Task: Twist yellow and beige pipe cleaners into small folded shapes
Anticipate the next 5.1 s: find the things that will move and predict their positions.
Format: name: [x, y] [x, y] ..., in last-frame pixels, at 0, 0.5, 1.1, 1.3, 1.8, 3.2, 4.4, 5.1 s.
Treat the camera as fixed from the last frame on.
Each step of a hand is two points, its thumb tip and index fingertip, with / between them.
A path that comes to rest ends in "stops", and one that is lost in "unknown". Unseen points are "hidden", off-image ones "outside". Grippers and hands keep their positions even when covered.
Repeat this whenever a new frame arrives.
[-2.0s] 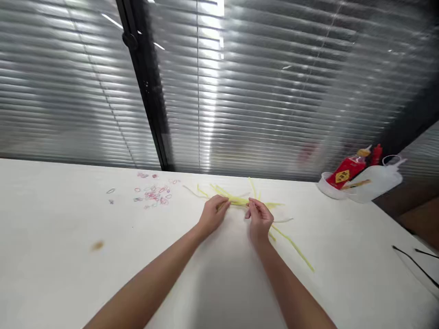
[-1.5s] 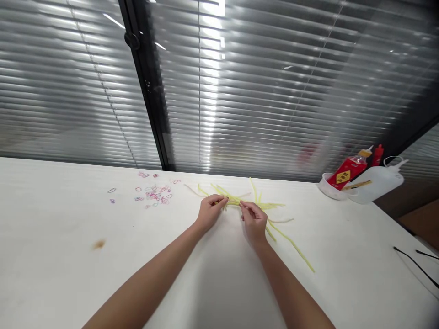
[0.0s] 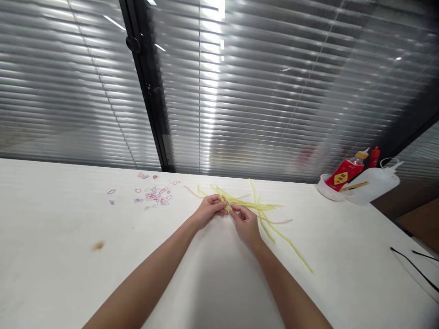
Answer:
yellow pipe cleaner: [228, 207] [229, 207] [228, 207] [229, 208] [229, 208] [230, 206] [233, 212] [235, 215]
right hand: [232, 212]/[231, 206] [233, 211]/[231, 206] [233, 211]/[230, 205] [235, 209]/[232, 204] [234, 210]/[231, 206] [235, 210]/[234, 206] [236, 208]/[235, 213] [238, 207]/[237, 213]

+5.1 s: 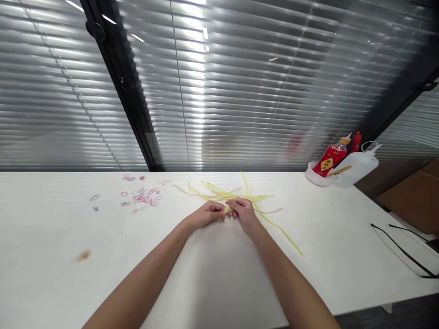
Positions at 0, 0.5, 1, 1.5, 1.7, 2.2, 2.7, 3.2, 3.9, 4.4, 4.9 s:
yellow pipe cleaner: [227, 209] [229, 209] [229, 236] stops
yellow pipe cleaner: hidden hidden [229, 197] [229, 195] [230, 194] [231, 193] [235, 192] [246, 192] [272, 156] [241, 180] [239, 192]
left hand: [227, 215]/[226, 220] [227, 214]/[228, 218] [219, 197]/[221, 197] [219, 197]/[218, 192] [217, 196]/[215, 190] [216, 196]/[213, 190] [214, 193]/[213, 191] [215, 194]/[214, 192] [216, 194]/[214, 187] [213, 193]/[211, 183] [210, 190]/[211, 184]
right hand: [228, 201]/[229, 207] [234, 198]/[230, 200] [241, 201]/[239, 197] [243, 196]/[242, 193] [246, 193]/[246, 190] [254, 190]/[256, 187] [264, 186]/[267, 185] [283, 187]/[287, 184] [288, 187]/[291, 185] [277, 186]/[280, 184] [271, 187]/[273, 183]

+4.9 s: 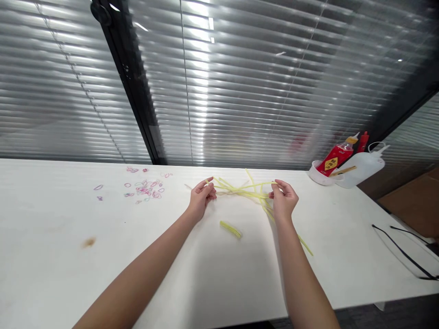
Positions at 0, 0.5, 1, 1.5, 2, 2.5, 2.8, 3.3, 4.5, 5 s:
yellow pipe cleaner: [241, 187] [241, 187] [241, 182] [237, 184] [234, 178] [235, 175] [235, 175] [233, 163] [212, 199] [212, 187]
left hand: [213, 184]/[213, 178] [212, 184]/[213, 182] [208, 182]/[209, 180] [206, 183]/[207, 181] [202, 182]/[203, 180] [202, 181]/[202, 179] [200, 181]/[203, 180] [214, 187]/[212, 180] [226, 199]/[227, 195] [229, 202]/[229, 202]
right hand: [273, 184]/[276, 180] [273, 185]/[273, 181] [277, 183]/[277, 180] [266, 185]/[266, 184] [264, 187]/[263, 188] [269, 184]/[266, 184] [268, 185]/[267, 184] [263, 187]/[262, 186] [236, 198]/[234, 197] [235, 199]/[233, 197]

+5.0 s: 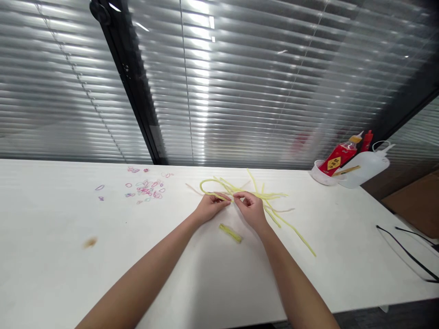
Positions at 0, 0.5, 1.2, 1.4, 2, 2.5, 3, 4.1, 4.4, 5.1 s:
yellow pipe cleaner: [213, 187] [213, 188] [213, 190] [212, 189] [207, 190] stops

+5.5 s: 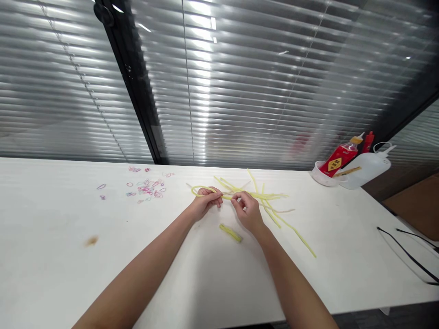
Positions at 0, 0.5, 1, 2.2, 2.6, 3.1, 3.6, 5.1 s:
yellow pipe cleaner: [209, 192] [214, 192] [219, 194] [240, 195] [241, 196] [241, 191] stops
left hand: [222, 194]/[223, 196] [221, 195]/[221, 197] [222, 196]/[226, 196] [232, 205]/[231, 208] [231, 204]/[231, 207] [226, 197]/[229, 192] [225, 195]/[226, 193] [226, 195]/[227, 198]
right hand: [234, 200]/[233, 201] [229, 204]/[229, 196] [231, 201]/[230, 199] [248, 190]/[248, 195] [249, 190]/[249, 195] [256, 187]/[255, 191] [255, 187]/[255, 191] [242, 192]/[242, 191]

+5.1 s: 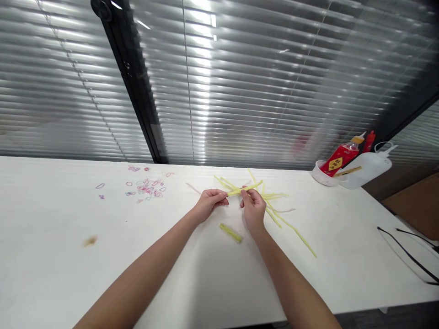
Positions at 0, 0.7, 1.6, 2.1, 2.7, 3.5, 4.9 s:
yellow pipe cleaner: [241, 190] [241, 191] [226, 194] stops
left hand: [226, 194]/[228, 198] [226, 195]/[227, 199] [221, 190]/[220, 191] [222, 191]/[225, 191] stops
right hand: [243, 191]/[242, 191] [243, 194]/[248, 191] [233, 200]/[228, 194] stops

